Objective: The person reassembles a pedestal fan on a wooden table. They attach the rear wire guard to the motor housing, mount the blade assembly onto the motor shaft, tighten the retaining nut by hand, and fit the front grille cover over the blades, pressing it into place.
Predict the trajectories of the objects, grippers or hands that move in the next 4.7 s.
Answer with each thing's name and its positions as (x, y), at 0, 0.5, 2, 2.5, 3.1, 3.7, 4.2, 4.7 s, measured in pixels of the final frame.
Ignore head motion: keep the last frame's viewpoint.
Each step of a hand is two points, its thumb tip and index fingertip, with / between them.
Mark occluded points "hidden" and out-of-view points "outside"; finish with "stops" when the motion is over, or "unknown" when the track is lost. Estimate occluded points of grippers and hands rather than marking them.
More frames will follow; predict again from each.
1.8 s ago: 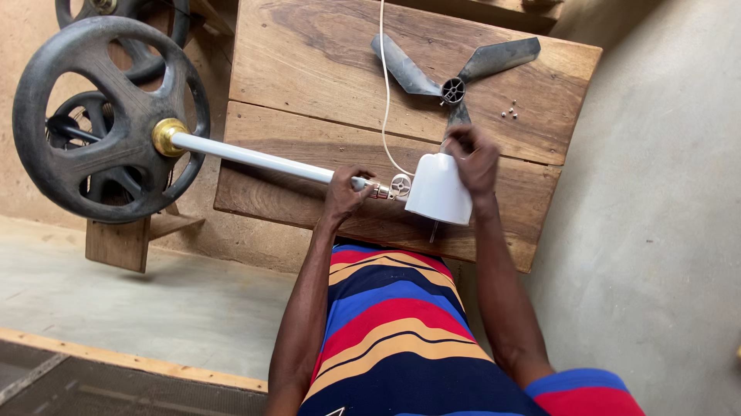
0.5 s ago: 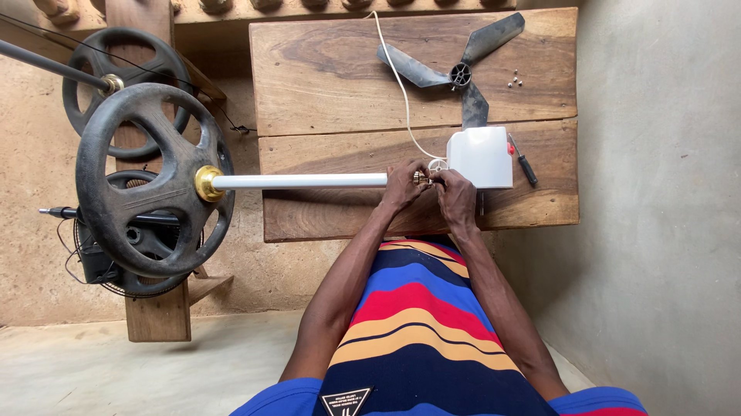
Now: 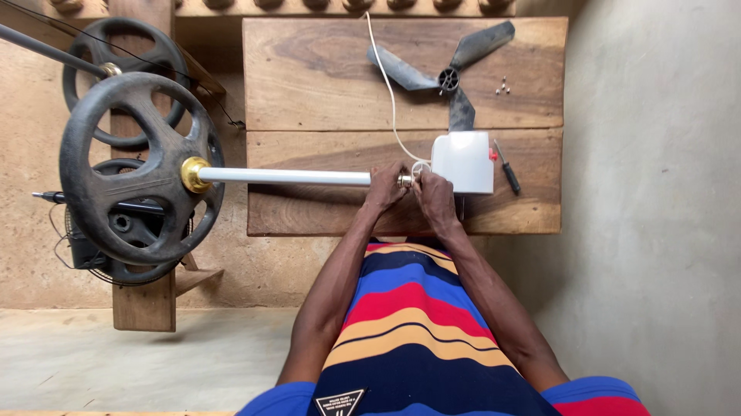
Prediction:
black-handled screwdriver: (508, 172) (508, 172) (508, 172) (508, 172) (508, 172) (517, 166) (444, 187) (436, 186)
left hand: (413, 183)/(407, 171) (414, 181)/(414, 167) (423, 181)/(418, 168) (421, 180)/(418, 167) (419, 181)/(417, 165) (426, 192)/(423, 178) (424, 190)/(418, 178) (422, 190)/(415, 177)
right hand: (414, 182)/(418, 182) (416, 176)/(419, 174) (418, 180)/(422, 187) (421, 176)/(426, 184) (425, 171)/(430, 179) (525, 164)/(532, 164) (455, 184)/(454, 181) (439, 185)/(442, 181)

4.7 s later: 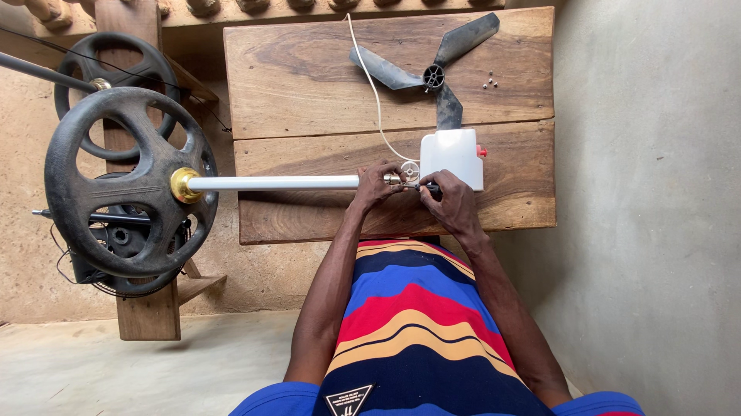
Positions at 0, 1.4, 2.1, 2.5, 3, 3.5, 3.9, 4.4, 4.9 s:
pedestal fan body with white motor and pole: (285, 183) (286, 182) (285, 183) (286, 183) (289, 184) (290, 186) (292, 189) stops
right hand: (422, 188)/(424, 184) (423, 196)/(424, 186) (420, 196)/(424, 187) (414, 197)/(419, 181) (396, 189)/(394, 173) (391, 203)/(392, 177) (399, 194)/(403, 178) (397, 214)/(385, 190) (401, 198)/(399, 178)

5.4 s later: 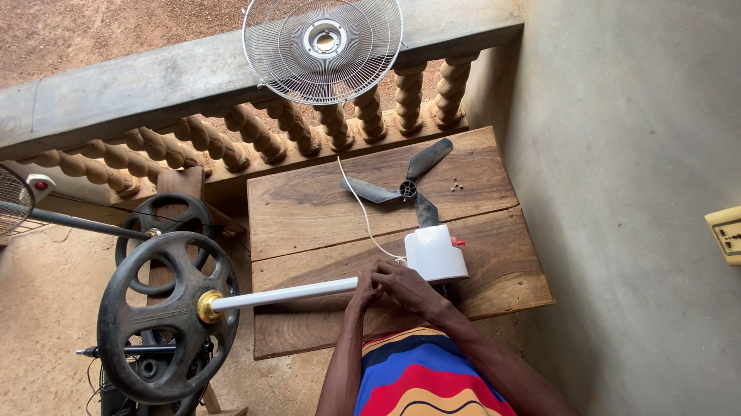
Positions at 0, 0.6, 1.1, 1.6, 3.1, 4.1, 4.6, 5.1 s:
right hand: (382, 287)/(372, 279) (380, 281)/(380, 268) (386, 280)/(376, 268) (385, 281)/(383, 264) (387, 286)/(380, 266) (392, 285)/(392, 273) (391, 285)/(393, 278) (385, 279)/(386, 272)

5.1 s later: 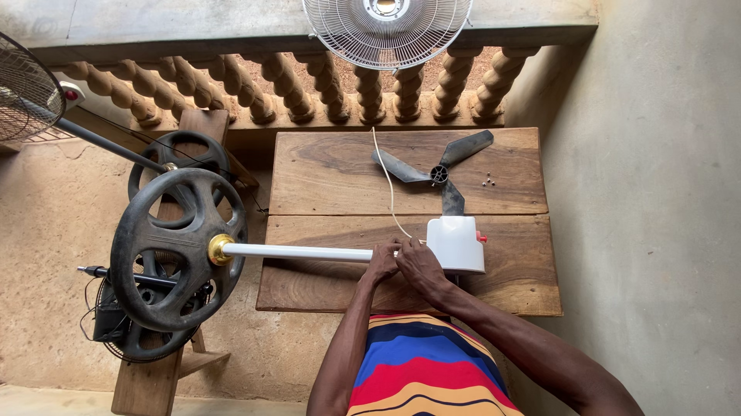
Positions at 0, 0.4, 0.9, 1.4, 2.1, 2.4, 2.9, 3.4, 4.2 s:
pedestal fan body with white motor and pole: (309, 252) (309, 251) (309, 251) (307, 251) (285, 238) (285, 236) (292, 236) (289, 237) (275, 237)
black-handled screwdriver: hidden hidden (496, 226) (483, 234) (445, 226) (451, 227) (503, 226) (495, 221) (487, 222)
white rear wire guard: (387, 8) (387, 8) (387, 8) (387, 8) hidden hidden hidden hidden outside
left hand: (414, 258)/(412, 249) (412, 255)/(411, 247) (410, 263)/(414, 246) (403, 267)/(412, 237) (384, 245)/(385, 225) (385, 242)/(384, 218) (404, 235)/(411, 223) (384, 221)/(386, 216) (325, 14)/(314, 15)
right hand: (408, 258)/(409, 251) (406, 261)/(414, 265) (474, 228)/(491, 242) (460, 246)/(478, 237) (430, 226)/(438, 238) (443, 225)/(439, 233) (494, 224)/(507, 232) (496, 219)/(508, 214) (428, 11)/(438, 14)

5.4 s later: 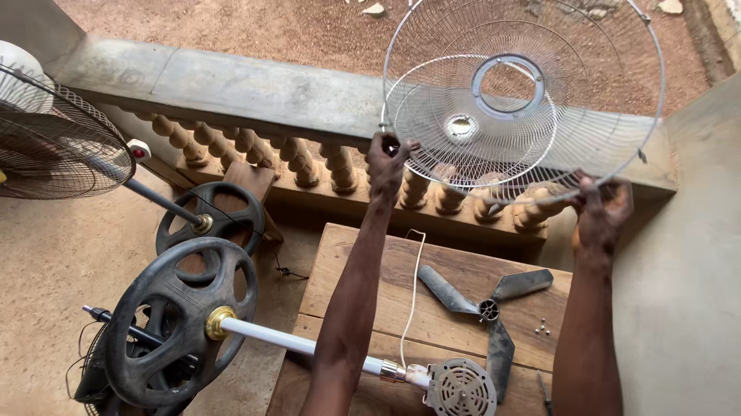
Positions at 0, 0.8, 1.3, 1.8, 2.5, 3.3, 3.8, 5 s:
white rear wire guard: (509, 87) outside outside outside outside outside stops
left hand: (412, 141)/(401, 136) outside outside (366, 413)/(375, 396) (373, 403)/(378, 396) (376, 413)/(381, 402) outside/(380, 408) (373, 399)/(372, 395)
right hand: (585, 180)/(599, 178) outside outside outside outside outside outside outside

